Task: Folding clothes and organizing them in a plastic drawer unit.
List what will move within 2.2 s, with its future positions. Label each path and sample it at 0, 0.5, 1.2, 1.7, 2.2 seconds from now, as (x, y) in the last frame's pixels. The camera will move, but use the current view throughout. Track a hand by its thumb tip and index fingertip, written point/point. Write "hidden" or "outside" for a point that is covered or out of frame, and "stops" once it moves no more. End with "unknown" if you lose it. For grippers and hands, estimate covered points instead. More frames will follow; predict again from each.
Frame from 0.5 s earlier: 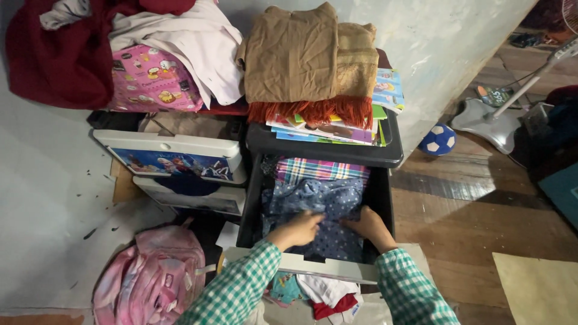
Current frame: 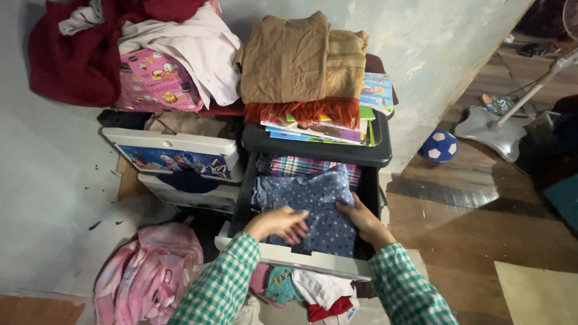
folded blue polka-dot garment: (309, 209) (321, 204) (240, 253) outside outside
left hand: (304, 213)/(302, 229) (391, 268)/(402, 271) (290, 309)/(310, 302) (217, 316)/(242, 302) outside
right hand: (337, 203)/(336, 194) (352, 196)/(345, 189) (299, 234)/(284, 233) (246, 311)/(241, 305) outside/(271, 322)

